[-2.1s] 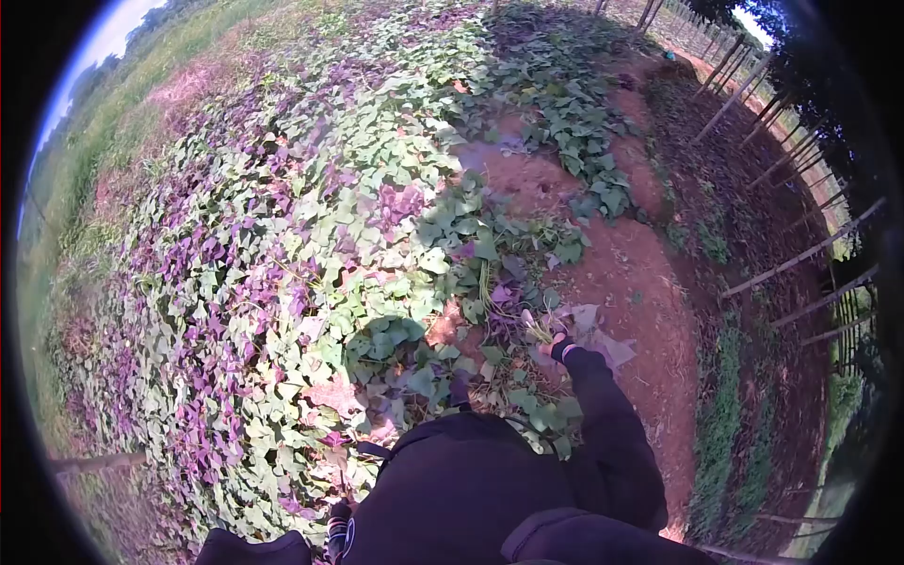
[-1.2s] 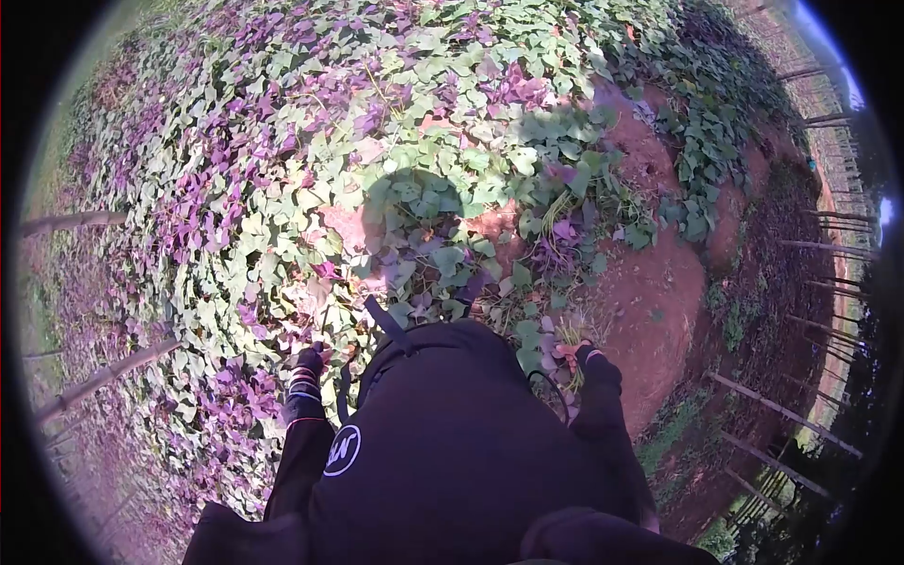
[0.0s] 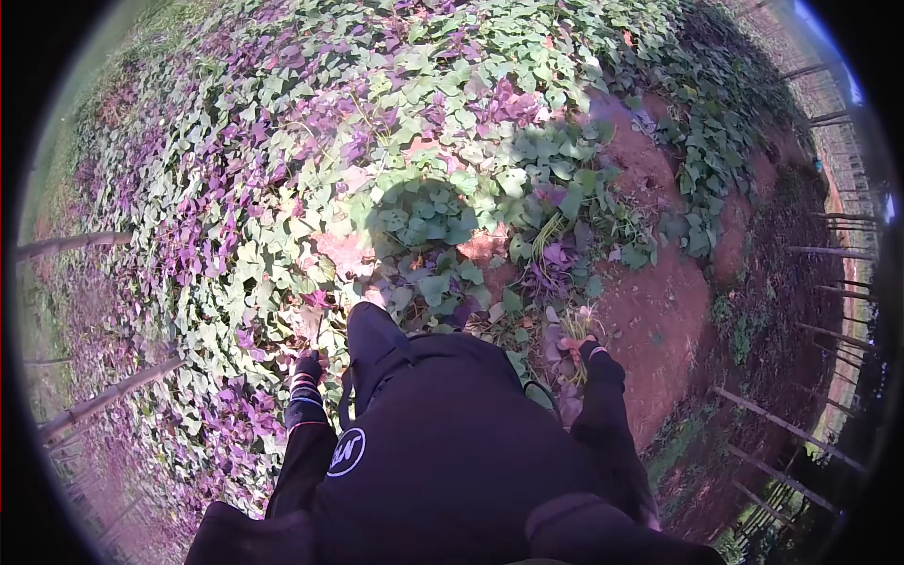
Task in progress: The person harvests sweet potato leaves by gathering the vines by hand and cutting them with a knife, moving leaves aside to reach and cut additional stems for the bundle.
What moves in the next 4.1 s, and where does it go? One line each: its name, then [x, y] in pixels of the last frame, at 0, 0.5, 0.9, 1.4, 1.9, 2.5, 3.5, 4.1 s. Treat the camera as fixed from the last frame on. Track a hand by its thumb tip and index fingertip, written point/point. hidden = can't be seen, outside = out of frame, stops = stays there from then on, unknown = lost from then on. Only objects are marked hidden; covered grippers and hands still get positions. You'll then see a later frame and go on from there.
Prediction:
knife with black and yellow handle: [316, 336] [305, 264] [283, 190] [335, 174] [372, 134] [332, 180] [338, 180] [262, 100]
bundle of sweet potato leaves: [573, 336] [565, 337] [508, 283] [452, 232] [406, 207] [331, 194] [355, 187] [379, 176]
left hand: [323, 355]/[324, 358] [303, 289]/[301, 284] [276, 212]/[279, 201] [332, 183]/[332, 179] [366, 143]/[367, 139] [320, 185]/[322, 177] [339, 181]/[332, 187] [275, 110]/[266, 108]
right hand: [561, 342]/[572, 351] [556, 337]/[562, 346] [490, 289]/[498, 298] [432, 235]/[437, 242] [393, 212]/[393, 216] [323, 197]/[323, 201] [340, 199]/[340, 194] [368, 180]/[370, 180]

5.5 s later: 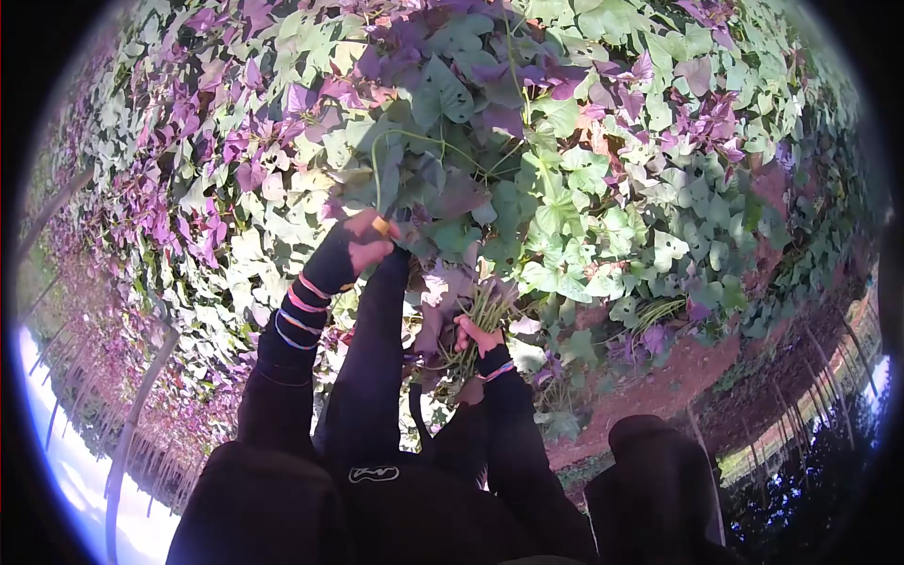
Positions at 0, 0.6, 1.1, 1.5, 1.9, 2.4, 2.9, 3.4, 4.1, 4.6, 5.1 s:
knife with black and yellow handle: [387, 230] [482, 263] [479, 290] [500, 261] [551, 306] [558, 310] [565, 314] [500, 255] [533, 288] [456, 250] [494, 276]
bundle of sweet potato leaves: [469, 311] [547, 357] [560, 362] [545, 306] [561, 297] [546, 316] [532, 334] [543, 358] [555, 379] [554, 397] [544, 389]
left hand: [384, 246]/[390, 235] [483, 289]/[481, 270] [486, 310]/[467, 302] [520, 288]/[509, 266] [545, 319]/[555, 298] unknown
right hand: [465, 320]/[458, 324] [522, 372]/[522, 364] [531, 384]/[530, 375] [511, 327]/[515, 317] [567, 292]/[565, 275] unknown

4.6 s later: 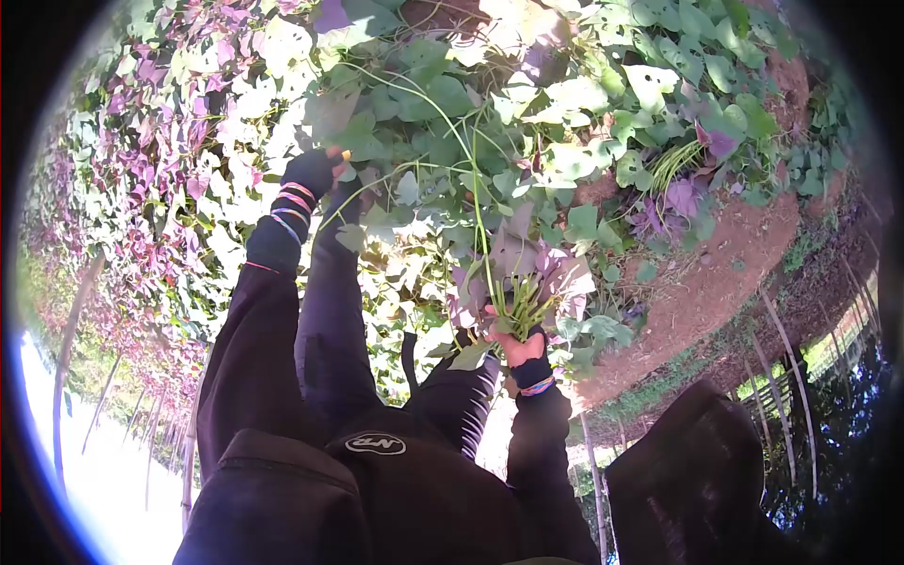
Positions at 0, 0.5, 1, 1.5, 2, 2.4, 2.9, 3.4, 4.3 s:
knife with black and yellow handle: [349, 155] [382, 162] [336, 122] [422, 97] [329, 86] [94, 393] [181, 508] outside [286, 526]
bundle of sweet potato leaves: [520, 291] [511, 283] [499, 238] [488, 221] [505, 254] [536, 349] [690, 478] [628, 455] [566, 519]
left hand: [345, 168]/[342, 157] [385, 186]/[372, 178] [348, 148]/[343, 118] [401, 102]/[409, 89] [336, 122]/[321, 107] [200, 464]/[196, 398] [229, 523]/[213, 494] outside [295, 537]/[292, 525]
right hand: [492, 331]/[491, 310] [477, 319]/[477, 303] [474, 254]/[474, 248] [514, 226]/[507, 215] [500, 265]/[498, 250] [517, 364]/[522, 339] [650, 491]/[664, 470] [584, 460]/[590, 454] [540, 530]/[532, 516]

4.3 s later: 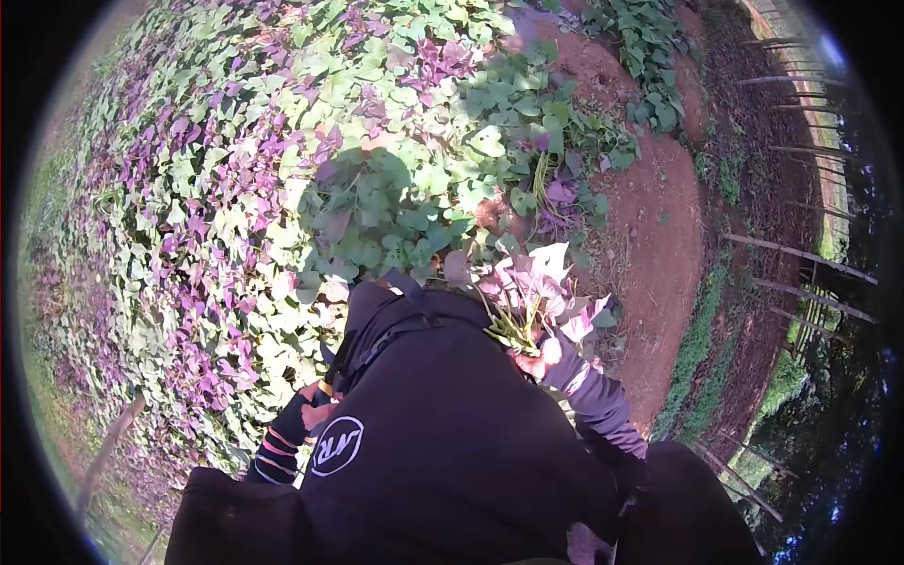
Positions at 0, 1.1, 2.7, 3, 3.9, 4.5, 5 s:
knife with black and yellow handle: [331, 384] [490, 299] [323, 346] [311, 312] [315, 156] [379, 191] [322, 208]
bundle of sweet potato leaves: [534, 308] hidden [446, 295] [454, 281] [453, 217] [397, 189] [433, 258]
left hand: [336, 398]/[336, 395] [458, 322]/[457, 310] [329, 372]/[333, 370] [315, 322]/[312, 318] [319, 163]/[314, 160] [371, 205]/[371, 189] [318, 218]/[317, 208]
right hand: [527, 333]/[514, 325] [545, 362]/[542, 356] [447, 344]/[448, 331] [457, 315]/[457, 319] [438, 225]/[439, 230] [383, 223]/[377, 213] [428, 261]/[430, 259]

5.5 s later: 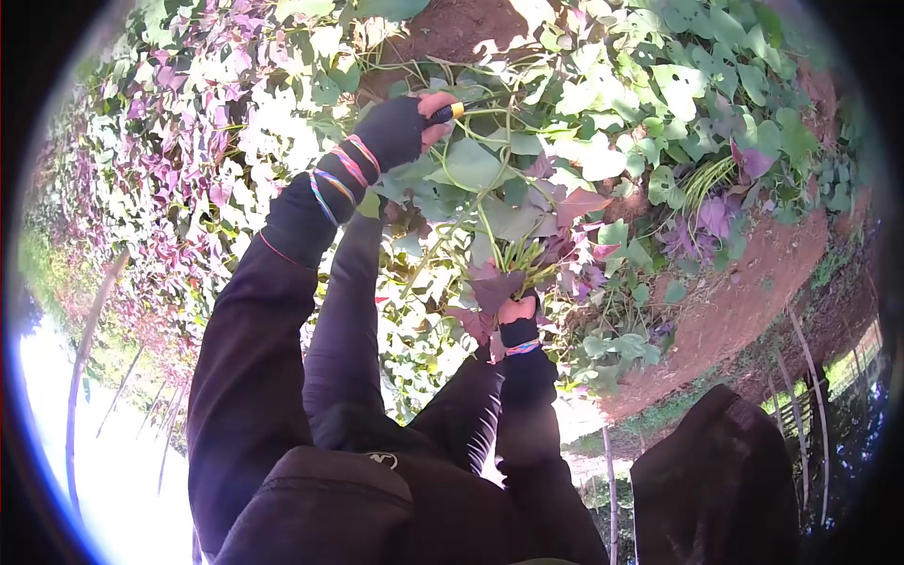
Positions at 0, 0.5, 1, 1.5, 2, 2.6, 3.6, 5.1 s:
knife with black and yellow handle: [466, 110] [365, 101] [217, 85] [239, 165] [244, 182] [288, 211] [225, 195] [171, 207]
bundle of sweet potato leaves: [517, 268] [506, 241] [408, 190] [301, 154] [392, 203] [466, 251] [266, 176] [220, 179]
left hand: [446, 129]/[452, 103] [381, 117]/[364, 112] [226, 80]/[224, 83] [237, 180]/[232, 168] [249, 190]/[245, 179] [295, 231]/[298, 233] [230, 219]/[208, 184] [173, 218]/[170, 210]
right hand: [493, 282]/[494, 269] [515, 255]/[511, 244] [390, 212]/[397, 205] [283, 147]/[294, 162] [378, 246]/[383, 229] [448, 300]/[449, 272] [261, 164]/[275, 147] [214, 192]/[221, 187]

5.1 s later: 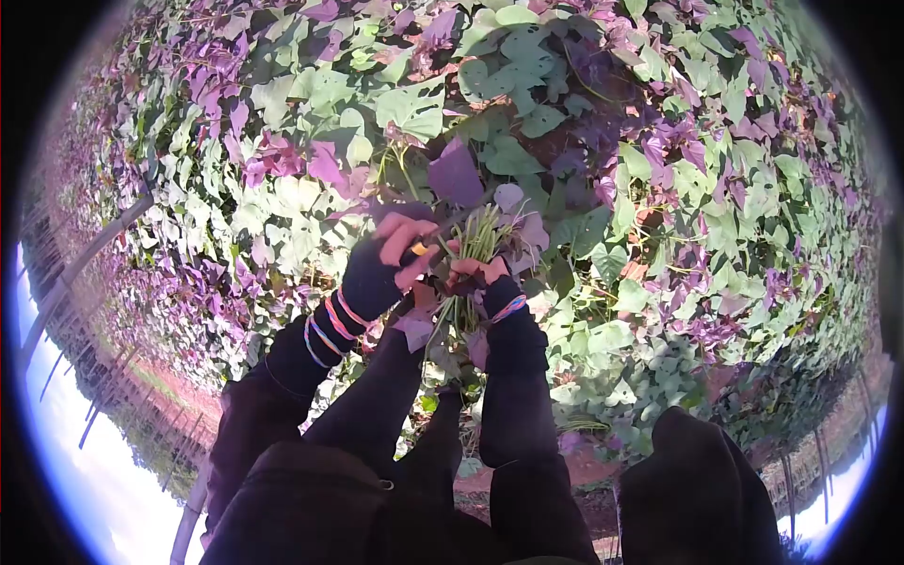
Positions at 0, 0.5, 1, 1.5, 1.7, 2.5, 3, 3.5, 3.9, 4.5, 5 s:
knife with black and yellow handle: [435, 236] [435, 327] [437, 410] [477, 260] [521, 354] [344, 76] [414, 265] [419, 241] [435, 268] [461, 314] outside
bundle of sweet potato leaves: [475, 261] [482, 331] [505, 454] [527, 400] [538, 386] [544, 301] [471, 254] [487, 301] [519, 327] [525, 393] [565, 537]
left hand: [426, 253]/[426, 232] [307, 210]/[304, 203] [499, 373]/[494, 357] [493, 313]/[490, 270] [476, 364]/[512, 338] [367, 81]/[366, 87] [394, 284]/[405, 262] [422, 230]/[412, 220] [428, 249]/[417, 241] [473, 329]/[464, 313] outside
right hand: [459, 262]/[452, 247] [491, 326]/[484, 311] [528, 460]/[521, 435] [547, 409]/[542, 388] [578, 378]/[580, 354] [546, 318]/[546, 315] [457, 254]/[453, 267] [458, 333]/[463, 328] [481, 347]/[490, 339] [491, 415]/[512, 404] [577, 538]/[587, 524]

